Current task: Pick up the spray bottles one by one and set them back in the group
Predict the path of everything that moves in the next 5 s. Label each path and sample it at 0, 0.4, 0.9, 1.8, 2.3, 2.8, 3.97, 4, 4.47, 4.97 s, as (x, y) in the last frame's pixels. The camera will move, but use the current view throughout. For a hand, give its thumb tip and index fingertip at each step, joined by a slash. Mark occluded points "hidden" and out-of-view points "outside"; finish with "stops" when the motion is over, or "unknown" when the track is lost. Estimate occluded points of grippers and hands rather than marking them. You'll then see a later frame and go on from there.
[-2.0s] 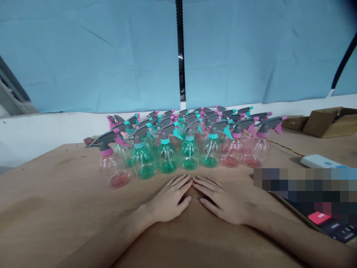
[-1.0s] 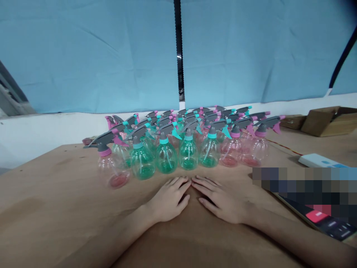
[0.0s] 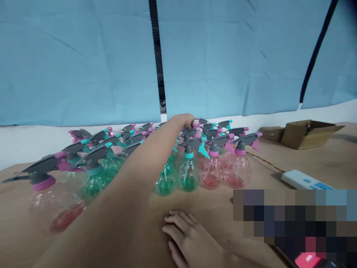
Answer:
pale pink spray bottle: (190, 132) (188, 117) (133, 206) (136, 231) (130, 235) (131, 235) (128, 239) (128, 239) (126, 242) (159, 225)
left hand: (192, 129)/(192, 126) (185, 97)/(186, 94) (116, 134)/(125, 133) (146, 193)/(159, 166) (144, 193)/(156, 180) (143, 192)/(157, 174) (143, 192)/(156, 175) (143, 192)/(157, 175) (143, 195)/(156, 181) unknown
right hand: (169, 246)/(160, 233) (171, 246)/(161, 234) (182, 223)/(180, 194) (180, 239)/(172, 215) (182, 238)/(172, 215) (182, 238)/(171, 215) (181, 239)/(166, 220) (181, 239)/(166, 220) (181, 239)/(169, 221) (185, 226)/(169, 214)

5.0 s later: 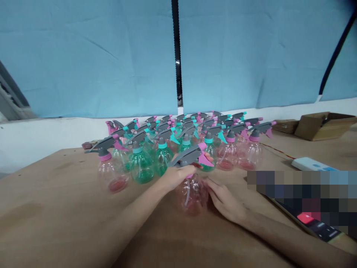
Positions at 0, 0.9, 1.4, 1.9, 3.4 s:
pale pink spray bottle: (191, 185) (213, 159) (208, 154) (205, 151) (203, 150)
right hand: (208, 189)/(195, 181) (205, 172)/(215, 152) (202, 163)/(215, 145) (203, 162)/(213, 144) (197, 204)/(189, 187)

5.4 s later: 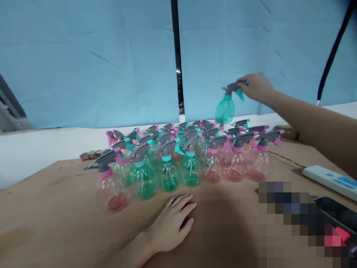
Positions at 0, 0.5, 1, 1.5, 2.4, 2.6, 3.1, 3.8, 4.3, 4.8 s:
green spray bottle: (226, 106) (207, 147) (191, 205) (194, 200) (189, 204) (190, 203) (189, 202) (189, 203) (189, 202) (191, 205)
left hand: (191, 220)/(198, 206) (179, 203)/(185, 189) (172, 195)/(182, 190) (178, 198)/(183, 191) (198, 184)/(206, 169) (191, 179)/(202, 169) (191, 178)/(202, 167) (192, 181)/(204, 174) (192, 180)/(204, 175) (197, 183)/(205, 171)
right hand: (238, 84)/(236, 84) (264, 97)/(247, 84) (208, 168)/(194, 163) (208, 201)/(211, 172) (210, 219)/(198, 206) (210, 218)/(198, 206) (211, 218)/(198, 205) (211, 219)/(199, 206) (211, 218)/(199, 206) (210, 221)/(202, 193)

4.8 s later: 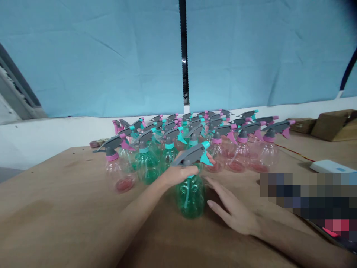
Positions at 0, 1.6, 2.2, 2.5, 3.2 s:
green spray bottle: (190, 186) (244, 153) (238, 149) stops
left hand: (197, 169)/(205, 158) (193, 204)/(197, 200) (193, 204)/(198, 200) (192, 204)/(197, 200) (193, 212)/(195, 189)
right hand: (209, 204)/(202, 179) (239, 161)/(250, 145) (232, 158)/(239, 141) unknown

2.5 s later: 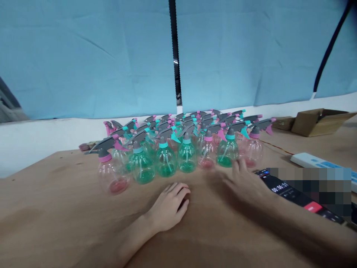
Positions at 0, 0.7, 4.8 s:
left hand: (187, 201)/(192, 196) (188, 208)/(189, 186) (185, 204)/(189, 187)

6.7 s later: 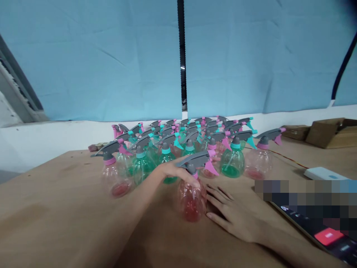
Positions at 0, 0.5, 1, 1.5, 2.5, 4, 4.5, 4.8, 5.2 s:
pink spray bottle: (189, 188) (187, 186) (186, 186) (187, 189) (189, 187) hidden hidden hidden (258, 157)

